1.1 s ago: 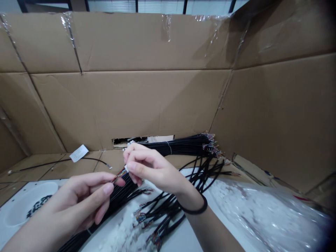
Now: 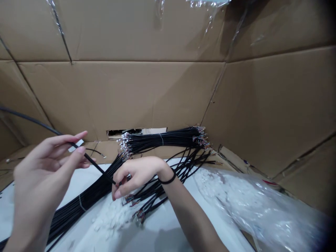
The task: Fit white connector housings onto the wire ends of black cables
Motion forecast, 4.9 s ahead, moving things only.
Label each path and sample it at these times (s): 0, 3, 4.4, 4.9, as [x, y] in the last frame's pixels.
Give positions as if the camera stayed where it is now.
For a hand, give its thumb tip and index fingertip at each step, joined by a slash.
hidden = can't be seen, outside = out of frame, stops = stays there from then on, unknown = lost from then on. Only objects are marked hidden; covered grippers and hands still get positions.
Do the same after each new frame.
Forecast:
right hand: [114, 200]/[117, 200] [110, 190]/[109, 189] [108, 186]/[103, 190] [105, 185]/[99, 189]

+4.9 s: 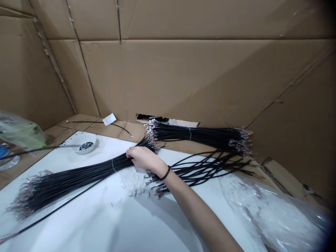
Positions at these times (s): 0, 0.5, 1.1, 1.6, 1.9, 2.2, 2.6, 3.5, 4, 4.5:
black cable with colored wire ends: hidden [73, 166] [198, 142] [196, 149] [194, 151] [182, 151] [95, 170] [68, 214] [59, 215] [62, 217]
right hand: [133, 158]/[128, 160] [122, 169]/[110, 144] [194, 131]/[189, 142] [198, 135]/[195, 145] [195, 138]/[192, 146] [179, 140]/[174, 142] [95, 198]/[102, 210] unknown

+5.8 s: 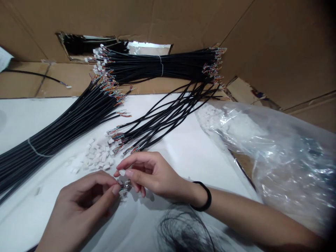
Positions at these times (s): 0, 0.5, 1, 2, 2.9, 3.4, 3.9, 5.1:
black cable with colored wire ends: [33, 249] [31, 250] [30, 250] [101, 196] [120, 189] [41, 240] [43, 237] [38, 240]
small white connector housing: [122, 172] [121, 174] [120, 175] [123, 169] [125, 170] [122, 186] [122, 187] [120, 184]
left hand: [121, 184]/[118, 189] [119, 184]/[119, 188] [121, 182]/[121, 190] [118, 187]/[116, 196] [116, 185]/[118, 197] [112, 186]/[117, 189] [114, 185]/[119, 188] [116, 186]/[118, 190]
right hand: [122, 173]/[116, 171] [121, 176]/[116, 172] [121, 175]/[116, 176] [123, 168]/[119, 169] [126, 169]/[123, 169] [118, 202]/[121, 183] [121, 195]/[121, 187] [119, 186]/[117, 184]

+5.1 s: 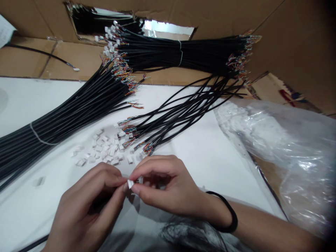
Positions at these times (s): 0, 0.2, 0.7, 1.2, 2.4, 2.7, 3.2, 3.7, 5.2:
black cable with colored wire ends: [36, 244] [36, 244] [35, 244] [35, 244] outside outside outside outside [24, 246]
small white connector housing: [131, 184] [130, 183] [129, 180] [128, 181] [129, 179] [129, 177] [130, 180] [130, 181] [130, 182]
left hand: [125, 185]/[128, 190] [124, 184]/[130, 181] [124, 182]/[129, 187] [122, 183]/[127, 186] [128, 188]/[132, 186] [125, 192]/[129, 198] [123, 188]/[122, 197] [120, 188]/[120, 198] [118, 192]/[121, 192]
right hand: [130, 187]/[127, 183] [131, 187]/[127, 182] [130, 185]/[128, 181] [130, 183]/[125, 183] [129, 180]/[125, 178] [131, 178]/[123, 176] [130, 183]/[128, 179] [127, 190]/[128, 182] [129, 184]/[127, 182]

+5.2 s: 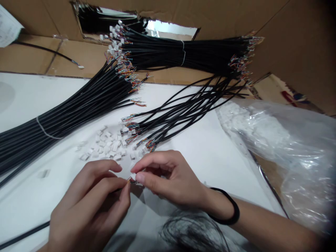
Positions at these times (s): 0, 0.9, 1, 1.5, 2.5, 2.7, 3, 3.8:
black cable with colored wire ends: [32, 232] [32, 230] [31, 230] [25, 235] [31, 232] [26, 238] [22, 245] outside
left hand: [121, 186]/[123, 186] [121, 184]/[127, 189] [121, 184]/[127, 187] [123, 182]/[126, 182] [124, 179]/[127, 179] [124, 184]/[130, 180] [128, 188]/[135, 189] [128, 189]/[133, 194]
right hand: [132, 178]/[130, 176] [129, 183]/[125, 182] [129, 183]/[125, 184] [131, 177]/[126, 174] [133, 174]/[127, 171] [133, 174]/[126, 171] [132, 176]/[127, 174] [133, 175]/[128, 176]

